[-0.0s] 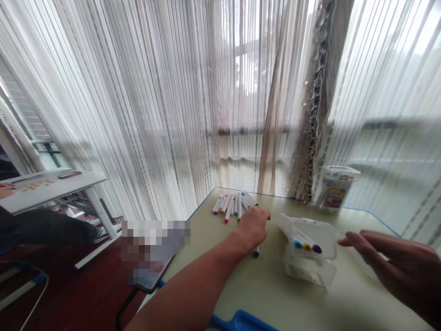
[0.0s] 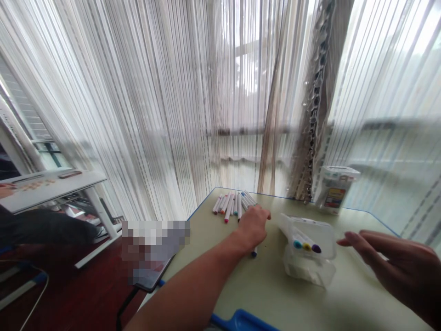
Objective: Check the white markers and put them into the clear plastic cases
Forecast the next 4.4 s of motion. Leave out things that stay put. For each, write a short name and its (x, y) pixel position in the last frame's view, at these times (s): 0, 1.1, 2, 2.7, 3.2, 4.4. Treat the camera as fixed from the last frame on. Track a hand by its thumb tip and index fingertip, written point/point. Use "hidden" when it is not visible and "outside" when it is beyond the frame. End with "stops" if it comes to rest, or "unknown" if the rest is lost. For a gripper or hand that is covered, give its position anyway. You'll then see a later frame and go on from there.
white marker with dark blue cap: (255, 246) (264, 193) (261, 212) (259, 209) (261, 211) (306, 203)
left hand: (260, 224)/(270, 221) (266, 194)/(266, 189) (267, 195)/(266, 183) (261, 192)/(260, 181) (264, 195)/(262, 184) (280, 190)/(278, 190)
right hand: (347, 237)/(340, 246) (358, 228)/(354, 234) (354, 225)/(346, 236) (350, 228)/(342, 238) (353, 232)/(347, 245) (345, 216)/(336, 211)

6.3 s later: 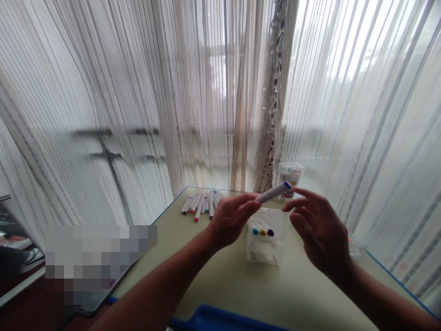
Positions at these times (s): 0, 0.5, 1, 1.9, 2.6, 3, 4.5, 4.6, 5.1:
white marker with dark blue cap: (271, 193) (269, 196) (267, 201) (270, 204) (270, 207) (270, 208) (270, 211) stops
left hand: (258, 202)/(267, 201) (253, 196)/(254, 192) (254, 199)/(251, 198) (258, 203)/(254, 203) (255, 206)/(254, 202) (253, 206)/(254, 205) (249, 207)/(254, 209) (248, 208)/(254, 210) (252, 208)/(253, 211)
right hand: (291, 215)/(293, 193) (296, 196)/(292, 196) (284, 204)/(284, 201) (292, 203)/(287, 205) (296, 214)/(290, 207) (295, 210)/(291, 210) (292, 212)/(288, 213) (293, 213)/(288, 213) (289, 212)/(285, 213)

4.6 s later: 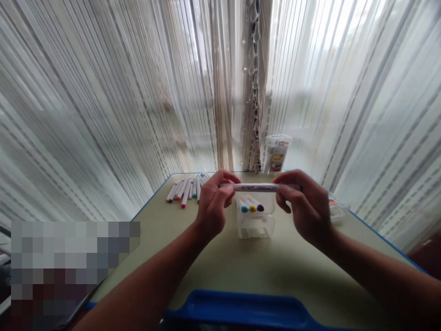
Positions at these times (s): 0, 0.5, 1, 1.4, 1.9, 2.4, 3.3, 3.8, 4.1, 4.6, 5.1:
white marker with dark blue cap: (257, 188) (256, 190) (255, 189) (255, 189) (256, 188) (254, 188) (254, 185) (256, 177) stops
left hand: (233, 187)/(240, 188) (238, 187)/(240, 190) (233, 188)/(240, 189) (229, 191)/(238, 190) (237, 187)/(239, 189) (230, 181)/(239, 189) (232, 184)/(233, 181) (236, 174)/(235, 177) (227, 171)/(234, 172) (227, 177)/(234, 172) (234, 173)/(234, 174)
right hand: (282, 186)/(276, 187) (277, 186)/(273, 187) (278, 187)/(274, 188) (279, 191)/(274, 187) (277, 189)/(273, 186) (283, 181)/(275, 186) (280, 186)/(275, 182) (282, 173)/(280, 177) (292, 168)/(280, 172) (291, 167)/(282, 172) (285, 172)/(280, 173)

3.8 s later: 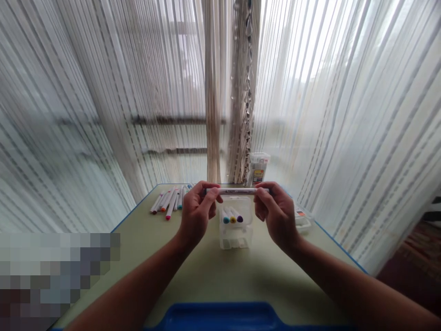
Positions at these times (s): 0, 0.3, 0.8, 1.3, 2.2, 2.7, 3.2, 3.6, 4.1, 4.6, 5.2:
left hand: (220, 189)/(219, 191) (211, 186)/(218, 186) (211, 191)/(218, 186) (218, 187)/(218, 189) (213, 185)/(219, 188) (227, 190)/(222, 192) (217, 185)/(223, 189) (218, 185)/(222, 189) (224, 190)/(223, 191) (220, 190)/(223, 190) (218, 188)/(221, 189)
right hand: (258, 189)/(257, 192) (266, 185)/(257, 187) (266, 184)/(259, 188) (260, 189)/(257, 189) (268, 185)/(258, 191) (255, 191)/(255, 188) (266, 186)/(256, 189) (265, 185)/(256, 191) (256, 190)/(254, 191) (262, 187)/(255, 189) (266, 187)/(253, 191)

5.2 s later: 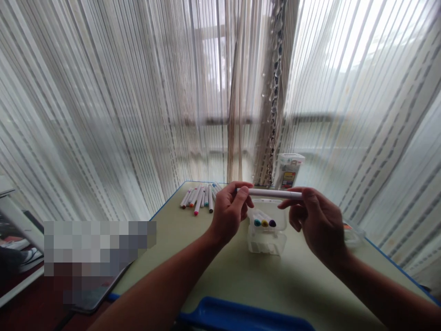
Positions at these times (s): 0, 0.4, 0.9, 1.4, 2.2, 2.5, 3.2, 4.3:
left hand: (250, 187)/(252, 188) (256, 192)/(253, 192) (246, 184)/(253, 187) (254, 188)/(253, 192) (246, 185)/(252, 190) (239, 182)/(250, 188) (255, 191)/(253, 192) (243, 181)/(249, 185)
right hand: (305, 189)/(288, 193) (297, 190)/(288, 198) (304, 186)/(292, 193) (292, 191)/(288, 196) (300, 188)/(287, 194) (302, 189)/(285, 190) (291, 190)/(287, 194) (304, 182)/(289, 187)

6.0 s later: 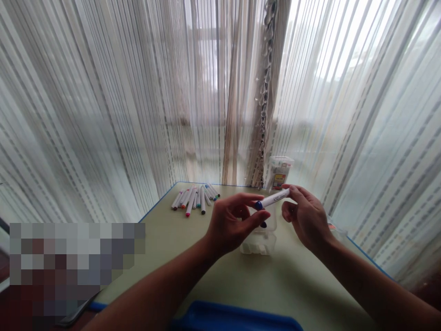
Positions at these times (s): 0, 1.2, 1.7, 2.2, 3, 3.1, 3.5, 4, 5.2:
white marker with dark blue cap: (274, 198) (242, 191) (254, 195) (255, 192) (256, 191) (256, 191) (255, 194) (256, 190) (258, 191)
left hand: (270, 216)/(265, 200) (221, 185)/(223, 186) (228, 185)/(230, 188) (229, 188)/(229, 188) (229, 188)/(230, 187) (229, 188)/(230, 187) (229, 189)/(229, 187) (229, 188)/(230, 187) (241, 190)/(235, 188)
right hand: (288, 185)/(284, 189) (288, 202)/(277, 190) (275, 206)/(274, 197) (275, 205)/(274, 193) (277, 202)/(275, 193) (277, 202)/(275, 193) (275, 203)/(274, 193) (275, 203)/(275, 192) (275, 195)/(274, 193)

